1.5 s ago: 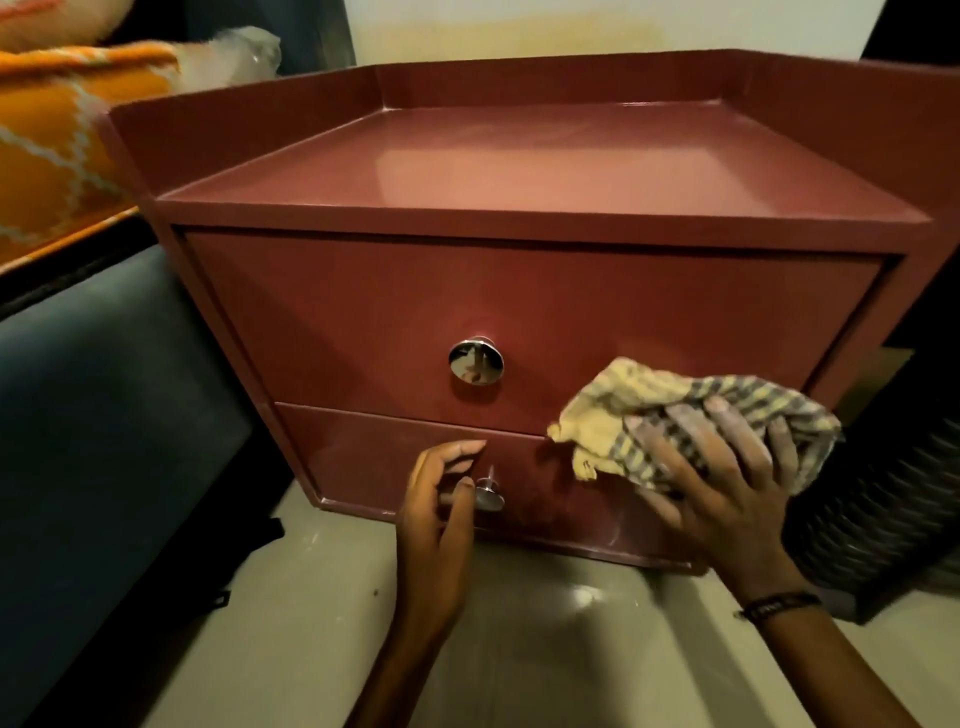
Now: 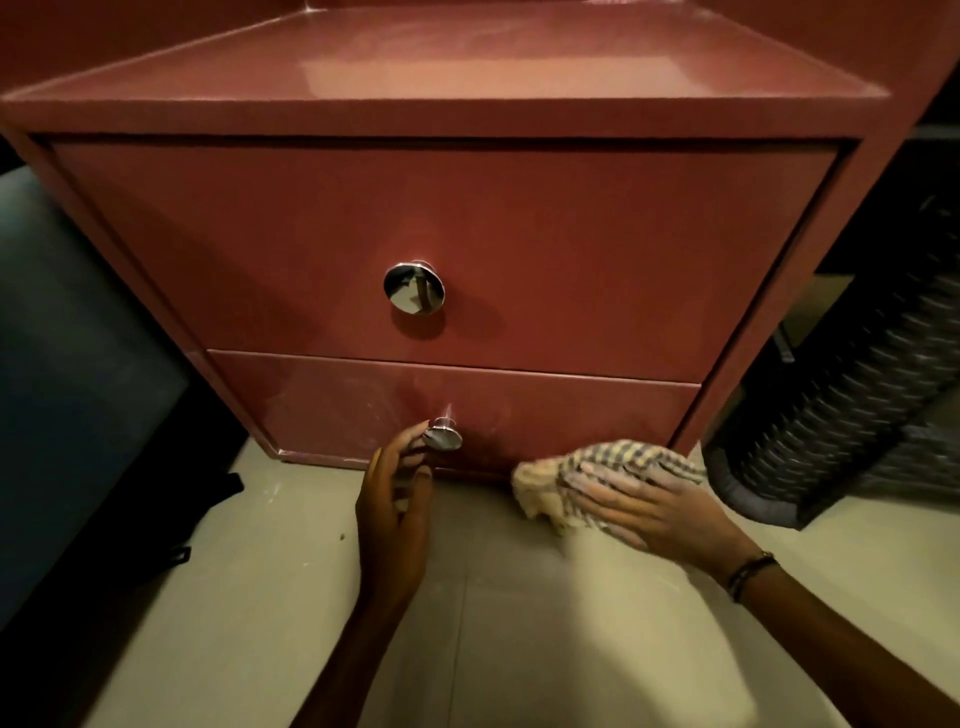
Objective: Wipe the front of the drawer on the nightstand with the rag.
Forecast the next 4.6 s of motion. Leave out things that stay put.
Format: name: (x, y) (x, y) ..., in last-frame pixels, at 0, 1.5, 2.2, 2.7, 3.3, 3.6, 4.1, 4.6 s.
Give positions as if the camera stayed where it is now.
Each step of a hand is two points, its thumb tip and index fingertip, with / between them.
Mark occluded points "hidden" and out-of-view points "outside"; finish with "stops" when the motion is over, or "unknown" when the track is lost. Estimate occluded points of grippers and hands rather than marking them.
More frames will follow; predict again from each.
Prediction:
yellow checkered rag: (603, 480) (571, 477) (381, 458) (362, 448) (257, 388) (305, 446) (286, 431) (509, 478)
left hand: (425, 472)/(422, 428) (421, 472)/(422, 428) (328, 479)/(318, 448) (241, 506)/(226, 464) (208, 522)/(197, 483) (202, 529)/(192, 485) (214, 529)/(205, 484) (279, 504)/(286, 466)
right hand: (604, 508)/(568, 480) (567, 504)/(536, 468) (388, 479)/(346, 448) (371, 468)/(338, 447) (263, 419)/(206, 391) (302, 483)/(274, 468) (282, 461)/(247, 438) (519, 497)/(486, 473)

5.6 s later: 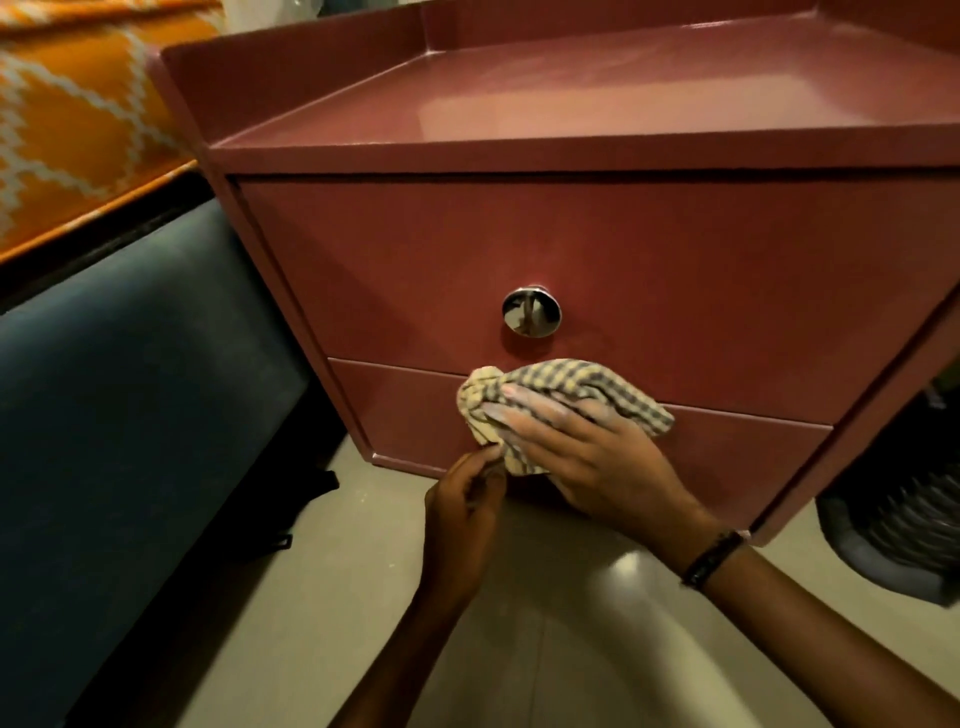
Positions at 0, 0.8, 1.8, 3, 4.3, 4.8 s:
yellow checkered rag: (555, 408) (569, 401) (498, 488) (707, 544) (509, 265) (644, 228)
left hand: (499, 468)/(506, 445) (495, 474)/(512, 444) (355, 465)/(355, 441) (374, 451)/(372, 442) (386, 385)/(362, 373) (291, 282)/(264, 269)
right hand: (547, 437)/(497, 407) (562, 433)/(512, 399) (502, 505)/(471, 486) (713, 570)/(649, 527) (492, 309)/(443, 293) (600, 241)/(545, 237)

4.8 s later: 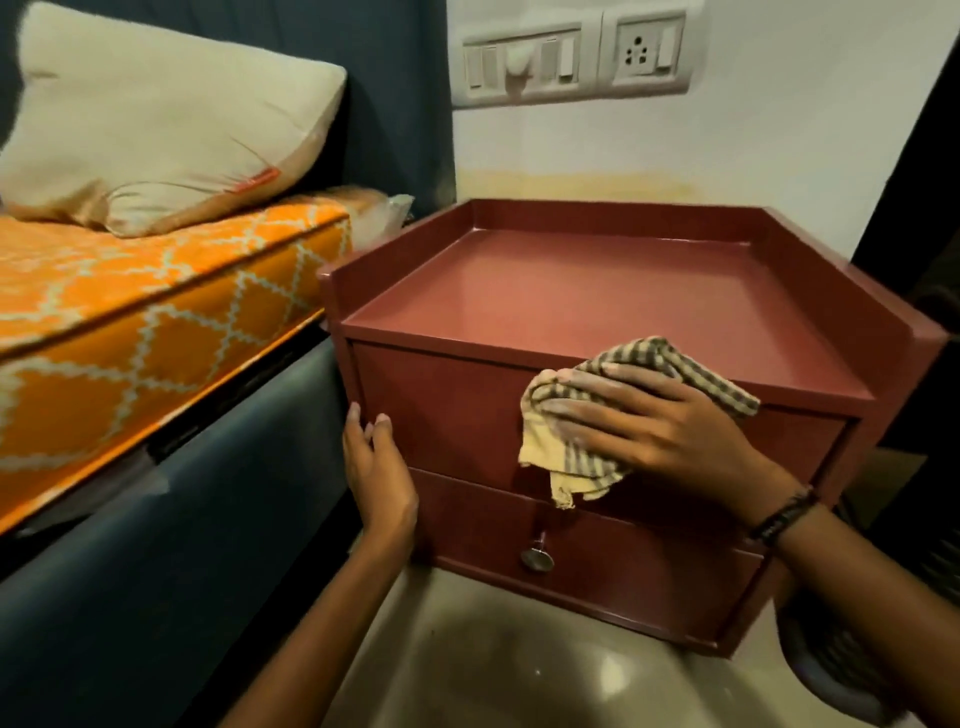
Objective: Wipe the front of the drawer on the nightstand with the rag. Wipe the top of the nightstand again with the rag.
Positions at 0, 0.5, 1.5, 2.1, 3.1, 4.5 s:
yellow checkered rag: (622, 413) (406, 350) (715, 259) (513, 240) (498, 238) (430, 299)
left hand: (378, 413)/(353, 397) (335, 355)/(309, 321) (442, 237)/(451, 228) (428, 198)/(432, 206) (423, 195)/(422, 189) (420, 193)/(422, 200)
right hand: (594, 419)/(559, 407) (392, 347)/(354, 318) (687, 239)/(726, 246) (486, 225)/(512, 223) (468, 226)/(476, 224) (392, 294)/(369, 298)

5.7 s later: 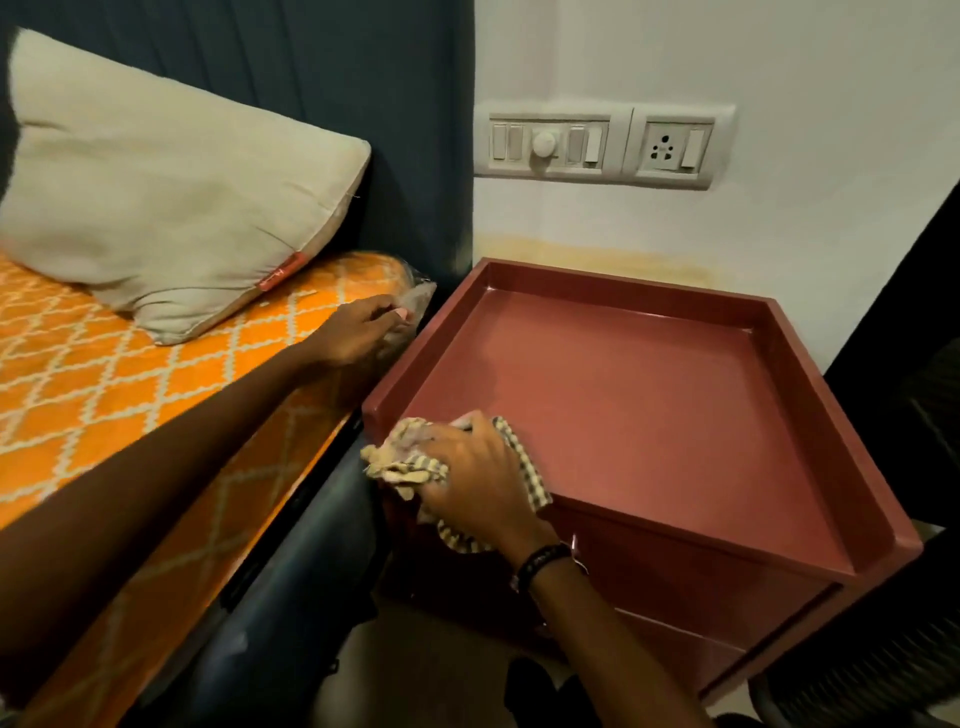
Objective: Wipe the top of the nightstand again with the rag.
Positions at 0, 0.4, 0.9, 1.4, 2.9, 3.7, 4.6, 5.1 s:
yellow checkered rag: (450, 476) (385, 417) (461, 308) (488, 277) (781, 293) (804, 435) (728, 392) (713, 340)
left hand: (402, 310)/(410, 316) (361, 286)/(387, 295) (386, 291)/(406, 290) (393, 297)/(411, 291) (407, 319)/(426, 310) (407, 325)/(423, 312) (411, 326)/(427, 312) (420, 336)/(431, 317)
right hand: (418, 475)/(403, 462) (371, 410)/(358, 383) (448, 295)/(449, 280) (477, 259)/(478, 253) (755, 274)/(763, 272) (811, 438)/(800, 407) (714, 383)/(735, 377) (685, 319)/(702, 315)

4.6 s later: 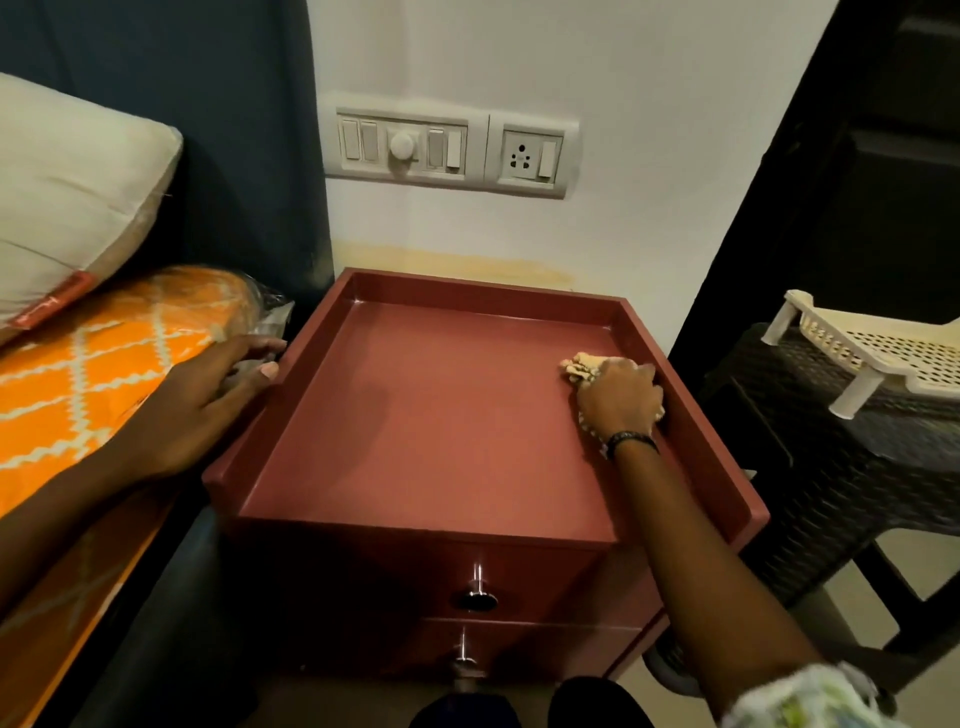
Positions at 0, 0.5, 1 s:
yellow checkered rag: (607, 390) (587, 340) (419, 425)
left hand: (270, 364)/(290, 343) (284, 373)/(296, 346) (304, 391)/(305, 380)
right hand: (595, 384)/(611, 376) (561, 323)/(574, 317) (387, 442)/(378, 419)

